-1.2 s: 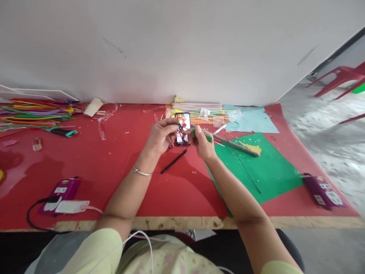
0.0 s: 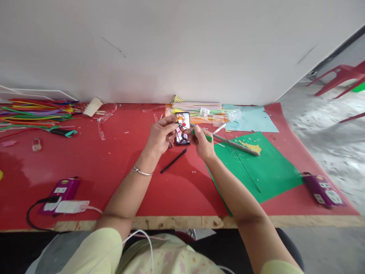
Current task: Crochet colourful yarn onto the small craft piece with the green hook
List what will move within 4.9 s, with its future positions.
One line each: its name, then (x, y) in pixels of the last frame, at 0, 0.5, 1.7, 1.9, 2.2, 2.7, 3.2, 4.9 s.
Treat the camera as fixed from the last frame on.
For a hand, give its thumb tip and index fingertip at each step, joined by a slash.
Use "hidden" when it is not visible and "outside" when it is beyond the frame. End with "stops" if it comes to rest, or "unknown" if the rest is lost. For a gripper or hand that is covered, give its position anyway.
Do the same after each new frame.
green-handled crochet hook: (202, 135) (202, 137) (201, 138) (202, 139) (201, 141) (198, 143) (200, 143) (200, 138)
left hand: (180, 126)/(178, 117) (181, 126)/(178, 118) (182, 127)/(179, 120) (182, 126)/(180, 116) (186, 128)/(183, 117) (187, 129)/(181, 119) (188, 128)/(184, 122) (185, 129)/(183, 123)
right hand: (196, 125)/(186, 135) (193, 127)/(183, 134) (192, 128)/(182, 133) (191, 128)/(182, 133) (190, 133)/(182, 134) (194, 133)/(182, 136) (196, 132)/(187, 134) (199, 131)/(185, 130)

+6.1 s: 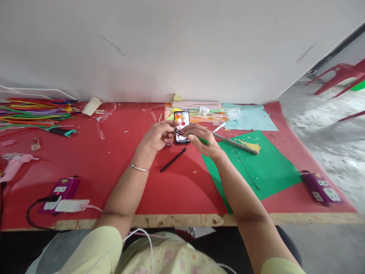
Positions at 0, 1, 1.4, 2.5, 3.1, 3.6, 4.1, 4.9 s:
green-handled crochet hook: (201, 140) (201, 135) (195, 130) (199, 133) (199, 134) (198, 136) (199, 138) (203, 140)
small crocheted yarn piece: (177, 131) (180, 129) (184, 127) (180, 129) (181, 129) (178, 131) (177, 131) (175, 134)
left hand: (175, 131)/(178, 125) (181, 128)/(182, 115) (182, 126)/(181, 116) (181, 127)/(179, 119) (181, 127)/(181, 119) (178, 128)/(178, 121) (176, 128)/(178, 122) (173, 134)/(180, 129)
right hand: (189, 137)/(182, 138) (193, 126)/(185, 135) (200, 118)/(188, 130) (198, 124)/(187, 127) (199, 124)/(187, 126) (194, 131)/(184, 136) (188, 138)/(182, 133) (189, 141)/(183, 140)

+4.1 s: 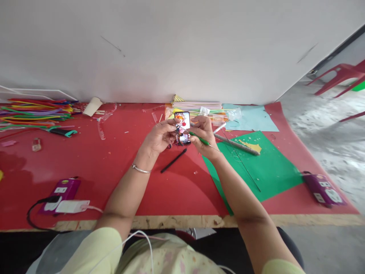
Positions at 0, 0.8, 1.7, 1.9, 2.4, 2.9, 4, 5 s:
green-handled crochet hook: (200, 139) (204, 141) (201, 137) (200, 138) (200, 137) (200, 137) (202, 135) (185, 123)
small crocheted yarn piece: (177, 132) (176, 135) (182, 136) (182, 134) (181, 134) (181, 132) (184, 132) (171, 122)
left hand: (177, 129)/(179, 123) (174, 135)/(180, 130) (183, 136)/(186, 131) (184, 135)/(184, 131) (183, 135)/(184, 126) (186, 136)/(186, 123) (186, 133)/(186, 123) (171, 120)/(166, 117)
right hand: (189, 139)/(183, 133) (190, 142)/(184, 141) (190, 130)/(181, 139) (187, 130)/(181, 135) (188, 128)/(184, 133) (190, 128)/(185, 133) (194, 127)/(186, 132) (184, 135)/(184, 126)

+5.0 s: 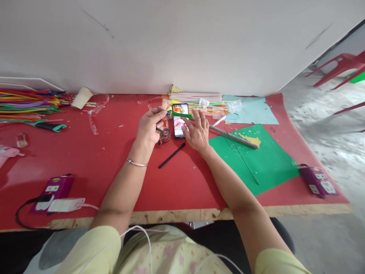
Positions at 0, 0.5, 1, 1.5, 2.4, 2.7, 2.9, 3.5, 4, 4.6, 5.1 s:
green-handled crochet hook: (183, 116) (192, 126) (191, 124) (192, 130) (193, 131) (201, 130) (202, 129) (203, 127) (200, 126) (197, 126) (197, 125)
small crocheted yarn piece: (168, 115) (178, 121) (177, 121) (178, 125) (180, 126) (181, 121) (182, 122) (183, 121) (179, 119) stops
left hand: (168, 112)/(163, 110) (179, 118)/(174, 115) (178, 117)/(172, 115) (181, 121)/(176, 118) (184, 121)/(178, 118) (181, 115)/(178, 116) (182, 123)/(179, 114) (184, 121)/(178, 106) (182, 117)/(176, 106) (179, 116)/(175, 104) (179, 117)/(176, 110)
right hand: (182, 128)/(182, 119) (188, 124)/(182, 112) (179, 127)/(182, 113) (193, 116)/(193, 110) (179, 133)/(186, 133) (188, 121)/(185, 132) (190, 120)/(185, 132) (190, 117)/(183, 130) (185, 116)/(181, 128) (188, 114)/(182, 124) (190, 121)/(181, 125)

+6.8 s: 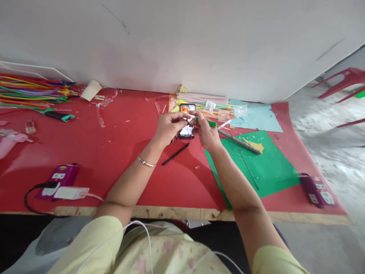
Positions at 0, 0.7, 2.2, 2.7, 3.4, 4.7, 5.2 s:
green-handled crochet hook: (206, 123) (203, 119) hidden (206, 125) (209, 121) (122, 42) (146, 58)
small crocheted yarn piece: (188, 122) (186, 118) (184, 117) (181, 121) (184, 122) (123, 104) (135, 105)
multicoloured yarn ball: (174, 133) (174, 133) (174, 133) (174, 133) (174, 133) (162, 120) (155, 119)
left hand: (190, 122)/(190, 117) (187, 119)/(186, 115) (184, 118)/(183, 113) (180, 120)/(180, 116) (183, 124)/(185, 120) (103, 77)/(109, 83) unknown
right hand: (200, 113)/(191, 116) (193, 109)/(188, 115) unknown

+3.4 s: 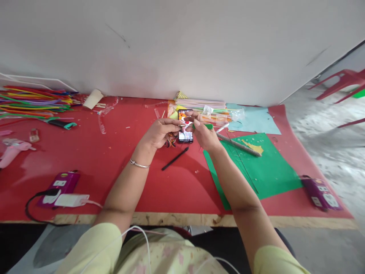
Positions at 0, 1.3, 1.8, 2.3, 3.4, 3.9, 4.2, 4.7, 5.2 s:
green-handled crochet hook: (206, 126) (121, 59) (143, 71) (157, 78) (173, 129) stops
small crocheted yarn piece: (182, 128) (123, 113) (134, 113) (142, 113) (168, 144) stops
multicoloured yarn ball: (170, 139) (161, 126) (154, 125) (158, 124) stops
left hand: (180, 129)/(182, 126) (104, 90)/(109, 96) unknown
right hand: (196, 118)/(188, 118) (161, 131)/(155, 119) (157, 131)/(150, 117) (185, 135)/(180, 129) (184, 135)/(186, 125) stops

